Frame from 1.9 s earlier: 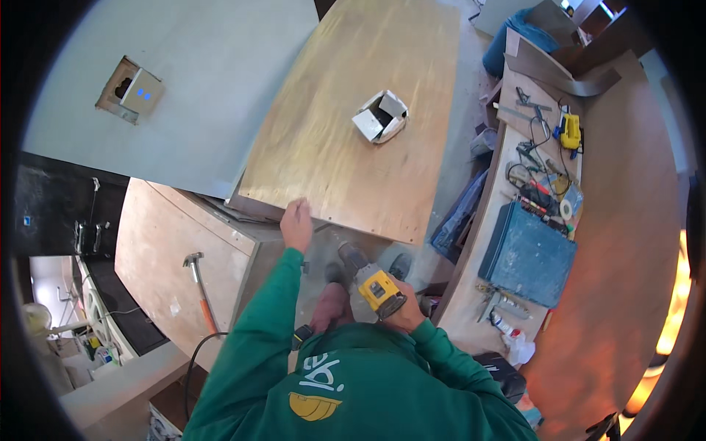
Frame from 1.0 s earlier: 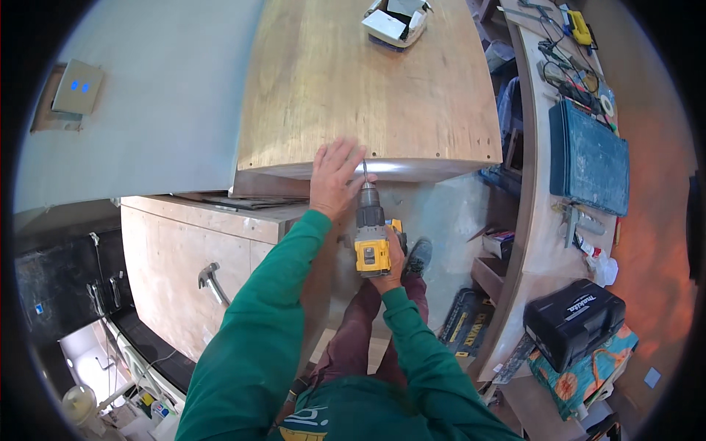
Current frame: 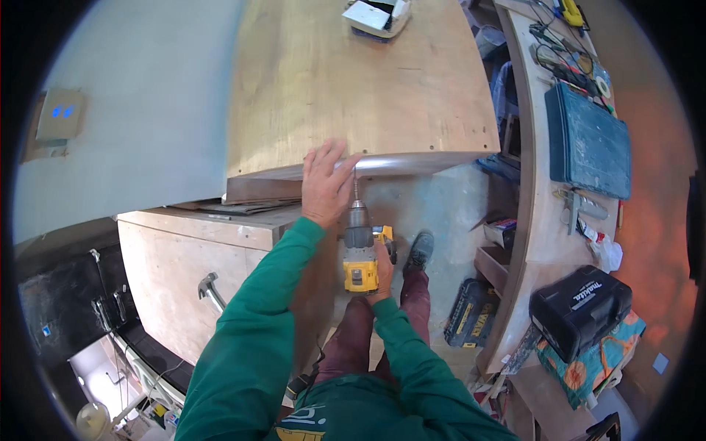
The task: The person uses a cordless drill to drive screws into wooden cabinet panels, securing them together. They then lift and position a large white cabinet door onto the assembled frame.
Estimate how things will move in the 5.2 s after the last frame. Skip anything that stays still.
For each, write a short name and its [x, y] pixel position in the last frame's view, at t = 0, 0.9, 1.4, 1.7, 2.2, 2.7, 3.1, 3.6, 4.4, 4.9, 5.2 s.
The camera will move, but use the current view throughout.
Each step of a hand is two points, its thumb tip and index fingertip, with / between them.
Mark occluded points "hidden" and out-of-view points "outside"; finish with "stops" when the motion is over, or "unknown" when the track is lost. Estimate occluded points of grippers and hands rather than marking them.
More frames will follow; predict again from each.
yellow cordless drill: [361, 260] [457, 287] [619, 164] [631, 149] [624, 155] stops
small white cardboard screw box: [377, 14] [377, 14] [377, 14] [377, 14] [377, 14] [362, 45] [261, 256] [249, 299] [224, 323] stops
left hand: [351, 173]/[356, 154] [353, 170]/[360, 151] [301, 44]/[302, 34] [318, 10]/outside [345, 2]/[316, 0] [343, 62]/[336, 67] [262, 277]/[261, 282] [242, 309]/[248, 309] [215, 257]/[218, 255] [229, 155]/[231, 162] [258, 158]/[253, 165]
right hand: [361, 256]/[366, 241] [429, 285]/[441, 268] [590, 164]/[591, 165] [607, 147]/[608, 156] [610, 157]/[608, 161] [546, 204]/[548, 204] [524, 178]/[524, 180] [521, 231]/[524, 227] [510, 132]/[511, 136] [521, 156]/[518, 167] [513, 160]/[509, 174]

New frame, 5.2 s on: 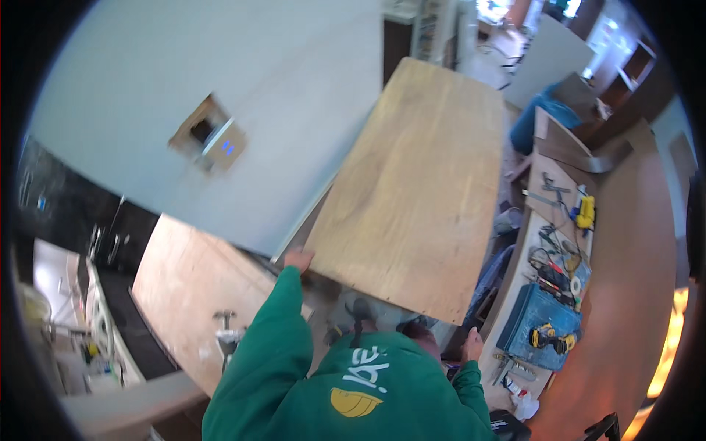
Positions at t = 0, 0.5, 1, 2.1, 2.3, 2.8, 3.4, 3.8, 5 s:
left hand: [314, 252]/[306, 252] [313, 254]/[297, 253] [303, 255]/[288, 257] [304, 243]/[293, 245] [305, 247]/[291, 246] [348, 264]/[318, 254] [337, 270]/[307, 262] [339, 269]/[309, 261] [356, 251]/[341, 242]
right hand: [473, 327]/[467, 334] [462, 321]/[461, 322] [454, 325]/[454, 327] [445, 320]/[451, 316] [454, 313]/[457, 311] [501, 238]/[502, 238] [512, 203]/[514, 194] [530, 215]/[536, 207] [424, 384]/[424, 387]

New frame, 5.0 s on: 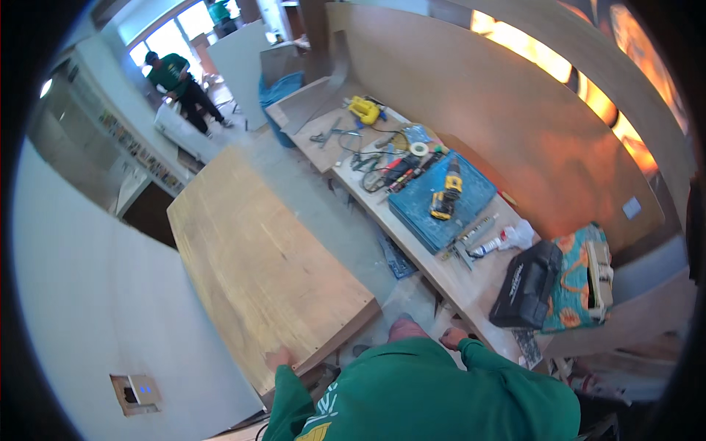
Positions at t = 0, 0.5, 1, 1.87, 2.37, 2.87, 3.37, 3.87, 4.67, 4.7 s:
left hand: [282, 346]/[272, 352] [294, 361]/[284, 363] [246, 368]/[251, 374] [251, 372]/[264, 377] [252, 374]/[261, 380] [252, 352]/[241, 351] [197, 338]/[192, 343] [261, 367]/[262, 372] [251, 380]/[266, 389] [249, 380]/[265, 389]
right hand: [439, 340]/[444, 339] [459, 345]/[459, 346] [468, 367]/[467, 373] [421, 335]/[424, 341] [382, 284]/[388, 283] [415, 221]/[409, 227] [280, 33]/[289, 7] [368, 259]/[370, 258] [367, 279]/[369, 284] [366, 279]/[368, 283]

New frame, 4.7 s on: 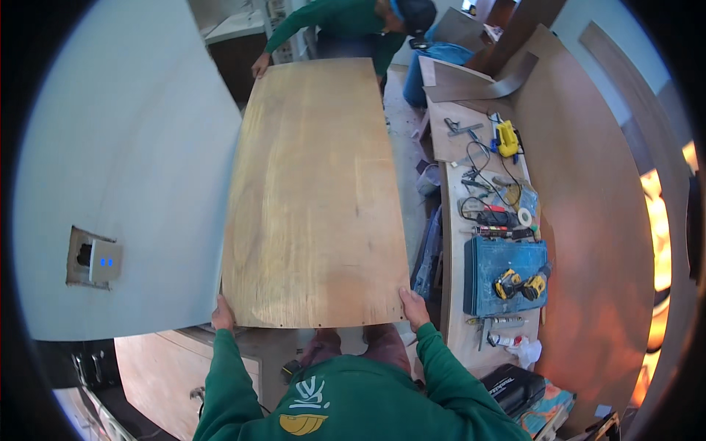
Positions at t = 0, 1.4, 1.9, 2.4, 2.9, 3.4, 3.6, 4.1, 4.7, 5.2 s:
plywood cabinet frame with white interior: [314, 190] [316, 190] [298, 164] [297, 141] [288, 123] [272, 87] [271, 100] [260, 170] [281, 101] [256, 131]
left hand: [219, 293]/[226, 306] [213, 298]/[224, 308] [175, 285]/[182, 293] [188, 285]/[203, 291] [204, 284]/[213, 284] [213, 284]/[228, 283] [224, 281]/[236, 283] [258, 227]/[253, 207] [252, 275]/[248, 266] [238, 283]/[229, 274]
right hand: [403, 290]/[398, 292] [415, 303]/[415, 301] [406, 361]/[433, 297] [446, 408]/[432, 370] [497, 413]/[473, 388] [412, 409]/[408, 399] [373, 400]/[372, 391] [292, 374]/[301, 367] [263, 354]/[255, 333] [487, 312]/[495, 298]

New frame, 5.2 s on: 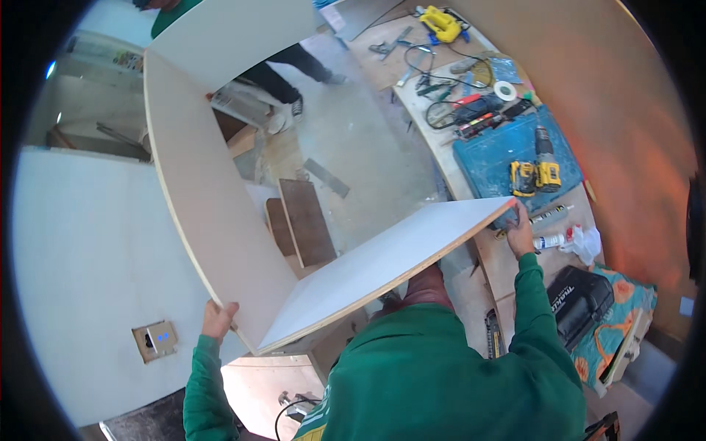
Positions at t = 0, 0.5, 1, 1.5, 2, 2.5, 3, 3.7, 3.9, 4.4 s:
plywood cabinet frame with white interior: [199, 193] [215, 213] [209, 232] [212, 235] [250, 232] [283, 238] [298, 229] [291, 233] [292, 223] [288, 231]
left hand: [235, 305]/[233, 300] [237, 299]/[238, 294] [235, 298]/[236, 293] [236, 296]/[236, 293] [282, 278]/[291, 280] [313, 270]/[316, 279] [316, 269]/[316, 276] [317, 310]/[324, 307] [331, 326]/[344, 320] [333, 306]/[352, 308]
right hand: [507, 220]/[511, 199] [502, 215]/[498, 208] [495, 284]/[478, 271] [458, 388]/[432, 359] outside/[410, 428] [471, 410]/[461, 386] [519, 334]/[505, 312] [406, 330]/[404, 322] [395, 314]/[397, 308] [365, 312]/[367, 307]

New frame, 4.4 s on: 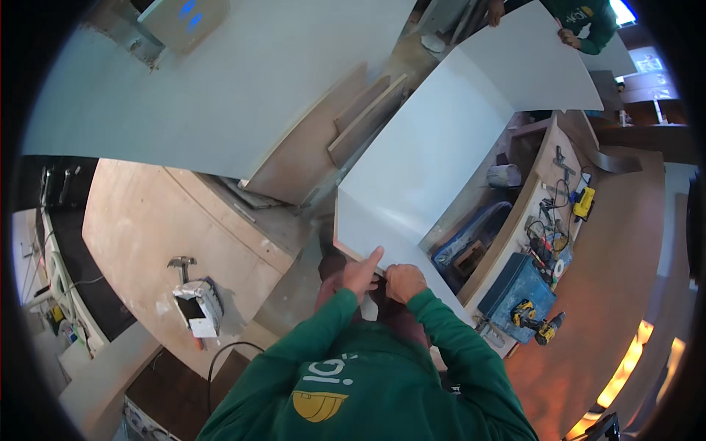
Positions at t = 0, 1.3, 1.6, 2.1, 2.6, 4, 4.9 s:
plywood cabinet frame with white interior: [430, 149] [419, 158] [416, 161] [421, 162] [423, 160] [416, 161] [416, 161]
left hand: [379, 249]/[371, 258] [370, 234]/[369, 243] [362, 233]/[361, 243] [346, 222]/[344, 236] [387, 254]/[379, 263] [412, 275]/[391, 268] [431, 313]/[435, 297]
right hand: [390, 281]/[395, 278] [418, 292]/[421, 282] [413, 291]/[415, 284] [399, 287]/[403, 280] [463, 308]/[463, 304] [663, 139]/[667, 130] [481, 272]/[474, 268]

